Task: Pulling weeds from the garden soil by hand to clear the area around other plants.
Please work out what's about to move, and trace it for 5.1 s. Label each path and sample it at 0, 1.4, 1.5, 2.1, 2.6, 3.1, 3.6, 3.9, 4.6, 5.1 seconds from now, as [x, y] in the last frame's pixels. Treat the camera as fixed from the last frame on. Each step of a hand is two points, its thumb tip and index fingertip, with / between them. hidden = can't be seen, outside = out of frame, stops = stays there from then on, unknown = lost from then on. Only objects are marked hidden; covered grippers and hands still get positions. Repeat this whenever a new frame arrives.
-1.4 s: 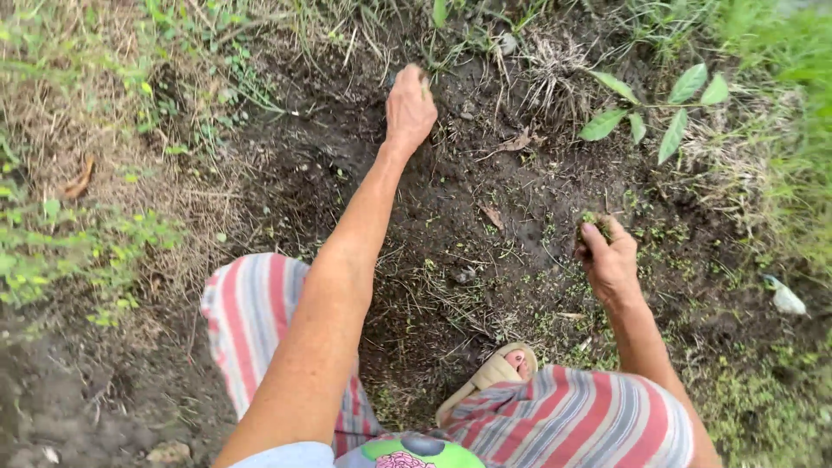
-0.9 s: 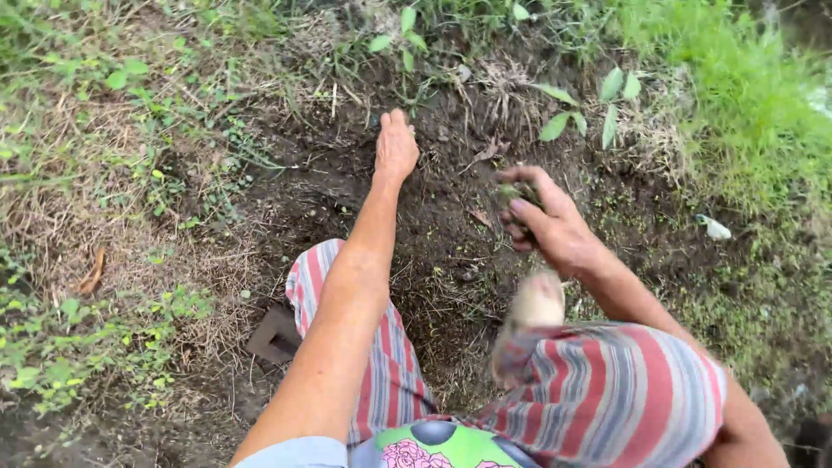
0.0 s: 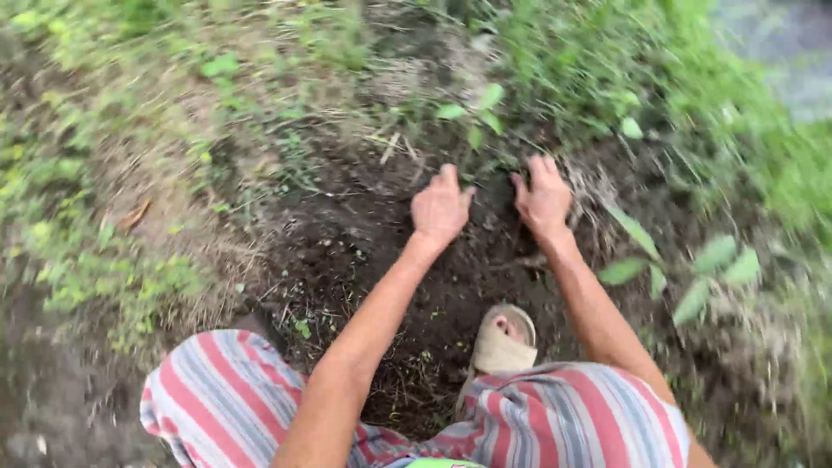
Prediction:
small clump of weeds with soil: hidden [574, 154] [616, 154] [533, 154] [530, 135] [527, 115] [522, 116] [546, 119] [454, 185] [455, 183]
bunch of green grass weeds: hidden hidden [491, 157] [450, 159] [454, 150] [458, 141] [394, 161] [356, 174] [387, 119] [393, 114]
left hand: [475, 194]/[453, 179] [498, 161]/[498, 160] [496, 162]/[491, 164] [455, 162]/[450, 156] [457, 146]/[460, 143] [477, 144]/[455, 141] [463, 145]/[465, 147] [367, 166]/[367, 162] [393, 113]/[389, 115] [403, 116]/[388, 120]
right hand: [515, 178]/[528, 164] [569, 148]/[563, 153] [606, 145]/[593, 149] [529, 149]/[529, 152] [505, 135]/[502, 125] [511, 113]/[518, 111] [506, 108]/[510, 114] [527, 115]/[525, 120] [441, 187]/[441, 191] [440, 185]/[443, 190]

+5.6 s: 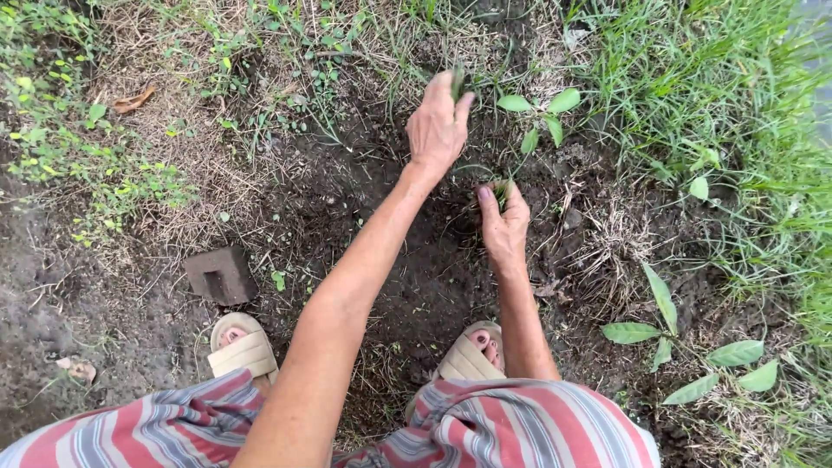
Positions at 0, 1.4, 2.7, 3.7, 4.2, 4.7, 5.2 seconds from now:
small clump of weeds with soil: [501, 192] [493, 190] [437, 84] [471, 91] stops
bunch of green grass weeds: [458, 82] [366, 76] [389, 173] [401, 36] [407, 35] [453, 44] [442, 17]
left hand: [468, 95]/[458, 89] [384, 80]/[368, 74] [383, 170]/[391, 167] [413, 56]/[401, 42] [417, 49]/[420, 53] [430, 60]/[435, 63] [411, 21]/[400, 22]
right hand: [485, 188]/[483, 193] [480, 187]/[479, 192] [451, 80]/[450, 87] [458, 90]/[463, 93] [459, 89]/[466, 87] [459, 92]/[465, 94] [460, 93]/[466, 98]

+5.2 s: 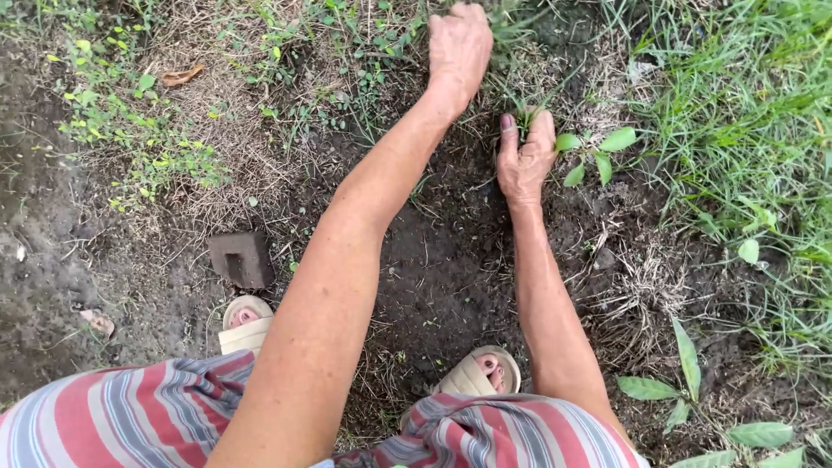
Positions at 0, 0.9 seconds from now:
left hand: [470, 32]/[459, 31] [482, 131]/[461, 84]

